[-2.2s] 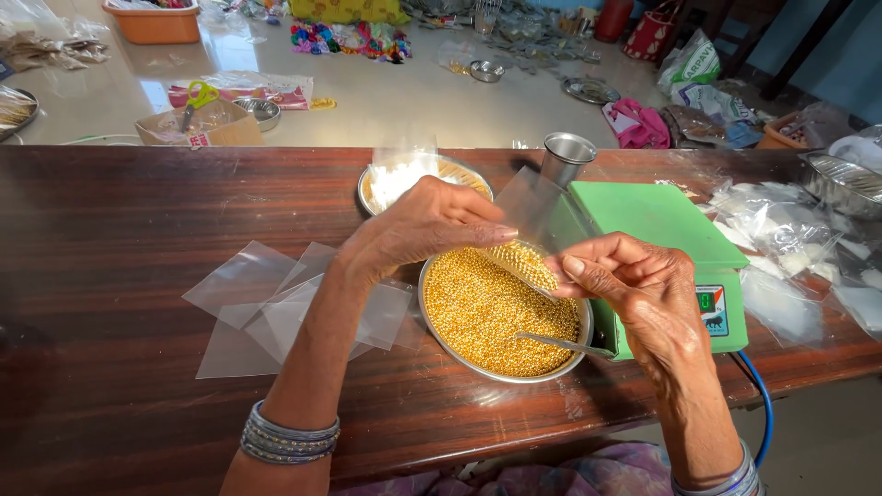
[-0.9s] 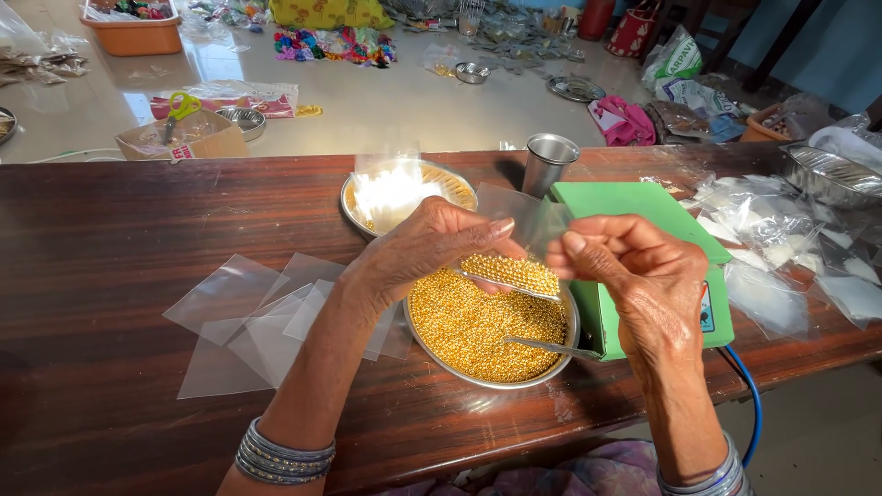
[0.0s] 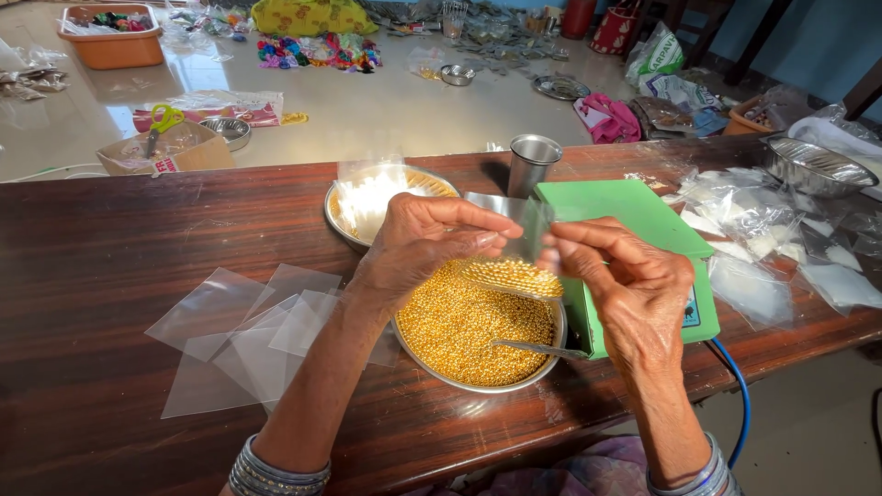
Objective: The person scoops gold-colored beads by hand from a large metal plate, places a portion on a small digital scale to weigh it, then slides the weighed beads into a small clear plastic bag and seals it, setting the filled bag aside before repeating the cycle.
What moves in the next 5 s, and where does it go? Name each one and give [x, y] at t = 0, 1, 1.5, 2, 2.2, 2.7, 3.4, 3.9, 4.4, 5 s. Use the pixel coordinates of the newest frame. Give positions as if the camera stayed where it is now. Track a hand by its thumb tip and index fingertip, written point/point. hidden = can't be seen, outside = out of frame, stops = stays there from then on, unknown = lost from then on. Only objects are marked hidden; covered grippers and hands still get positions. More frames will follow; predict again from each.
clear plastic bag of gold beads: [513, 251] [506, 274] [529, 283] [555, 294] [593, 265] [641, 207] [627, 202] [640, 205] stops
left hand: [490, 243]/[504, 224] [512, 254]/[507, 245] [520, 268]/[492, 258] [531, 279]/[508, 275] [566, 237]/[532, 247] [619, 193]/[596, 182] [562, 215]/[573, 212] [558, 226]/[605, 198] [551, 176]/[569, 124] [507, 160]/[511, 114]
right hand: [569, 240]/[564, 222] [525, 277]/[533, 239] [556, 281]/[552, 270] [595, 294]/[620, 304] [640, 265]/[623, 267] [681, 203]/[681, 206] [680, 220]/[669, 203] [728, 229]/[732, 202] outside [767, 349]/[750, 341]

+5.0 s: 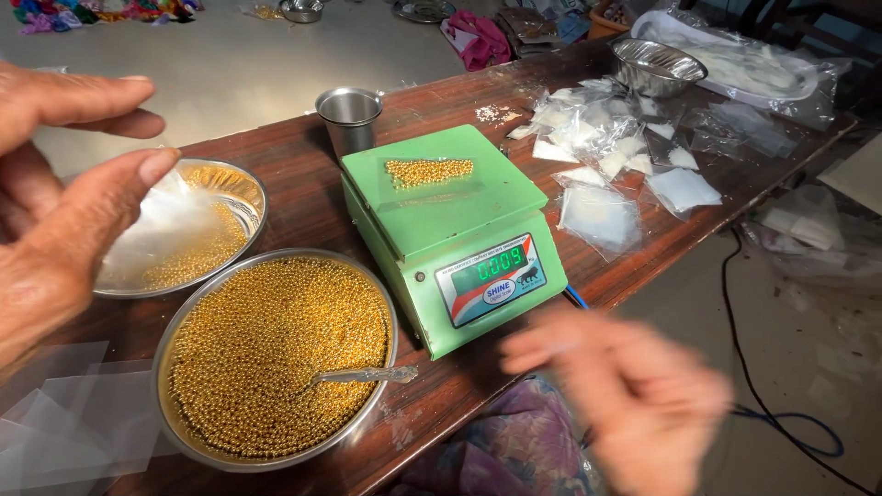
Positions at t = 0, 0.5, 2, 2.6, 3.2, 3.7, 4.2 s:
clear plastic bag of gold beads: [430, 176] [430, 176] [430, 176] [444, 149] [235, 297] [214, 356] [238, 354]
metal spoon: [365, 375] [365, 375] [313, 354] [331, 341] [321, 348] [319, 356] [319, 356]
left hand: [159, 163]/[128, 86] [69, 151]/[12, 68] [386, 146]/[370, 111] [396, 179]/[410, 155] [255, 258]/[214, 229] [231, 307]/[228, 296] [262, 329]/[260, 322]
right hand: [563, 338]/[546, 332] [259, 414]/[220, 393] [315, 332]/[305, 322] [357, 329]/[356, 322] [348, 333]/[335, 323] [288, 314]/[291, 301] [304, 317]/[307, 302]

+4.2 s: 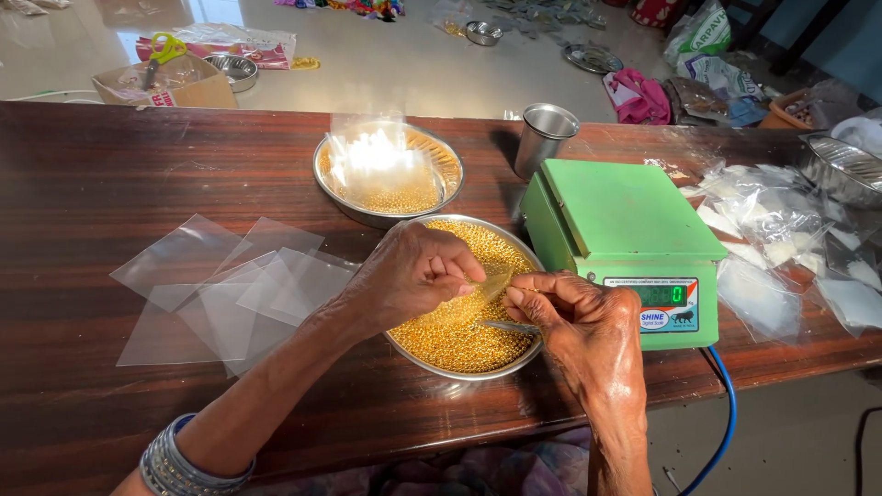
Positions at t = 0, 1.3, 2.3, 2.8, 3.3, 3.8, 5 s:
clear plastic bag of gold beads: [469, 299] [454, 289] [503, 281] [535, 294] [573, 340] [600, 322] [640, 187]
left hand: [468, 290]/[469, 283] [445, 292]/[452, 269] [456, 262]/[474, 231] [472, 285]/[472, 220] [522, 358]/[538, 306] [564, 357]/[583, 301] [571, 203]/[583, 196]
right hand: [516, 291]/[517, 281] [465, 273]/[462, 264] [546, 282]/[542, 275] [581, 304]/[609, 293] [605, 343]/[613, 290] [628, 344]/[640, 290] [679, 215]/[662, 196]

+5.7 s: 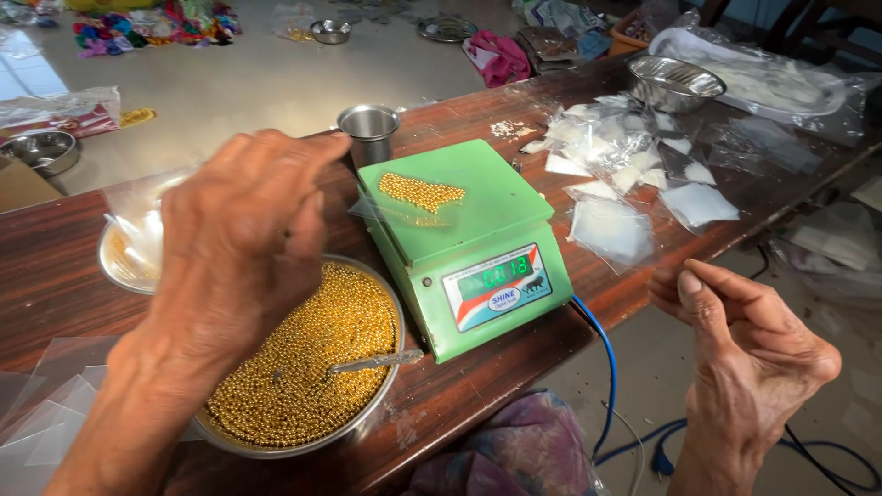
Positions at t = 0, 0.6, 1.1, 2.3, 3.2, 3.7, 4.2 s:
clear plastic bag of gold beads: [415, 197] [415, 197] [415, 197] [407, 201] [181, 166] [139, 131] [97, 116]
left hand: [305, 197]/[343, 140] [291, 223]/[294, 180] [299, 236]/[298, 192] [361, 237]/[385, 195] [115, 157]/[93, 166] [172, 175]/[165, 184] [142, 204]/[146, 205]
right hand: [696, 269]/[697, 256] [716, 293]/[722, 281] [710, 297]/[716, 283] [739, 304]/[736, 288] [257, 156]/[256, 157] [186, 98]/[196, 95] [161, 97]/[147, 97]

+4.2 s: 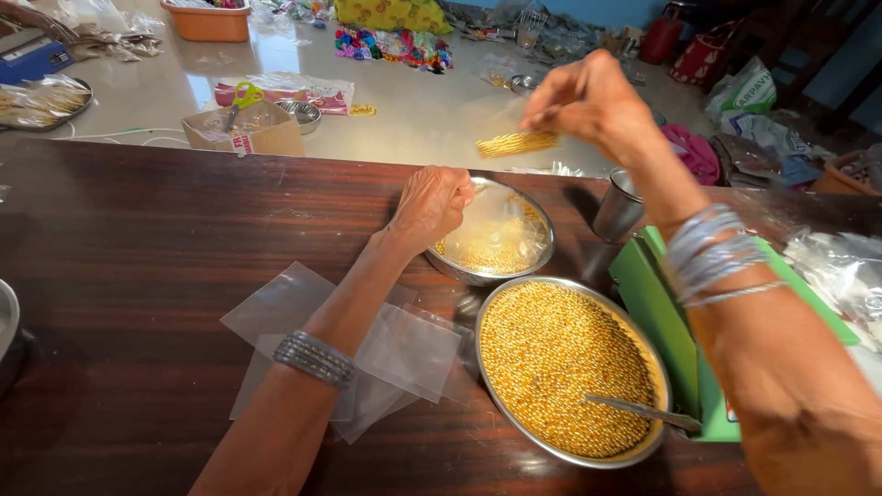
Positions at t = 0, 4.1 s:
right hand: [535, 124]/[529, 122] outside

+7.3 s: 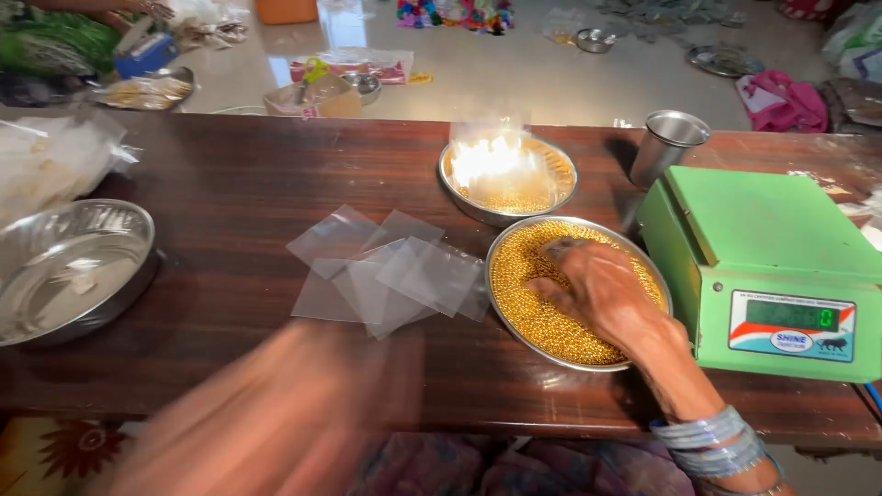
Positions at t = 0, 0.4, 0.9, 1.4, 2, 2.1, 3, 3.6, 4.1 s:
empty clear plastic bag: [438, 277] [438, 277] [470, 275] [456, 278] [551, 276] [556, 277] [639, 293] [640, 291] [626, 278]
right hand: [537, 279]/[551, 249] [543, 299]/[564, 295] [546, 307]/[558, 278] [555, 303]/[564, 280] [578, 287]/[566, 272] [594, 282]/[579, 269] [626, 285]/[633, 246] [630, 300]/[642, 274] [615, 287]/[625, 266]

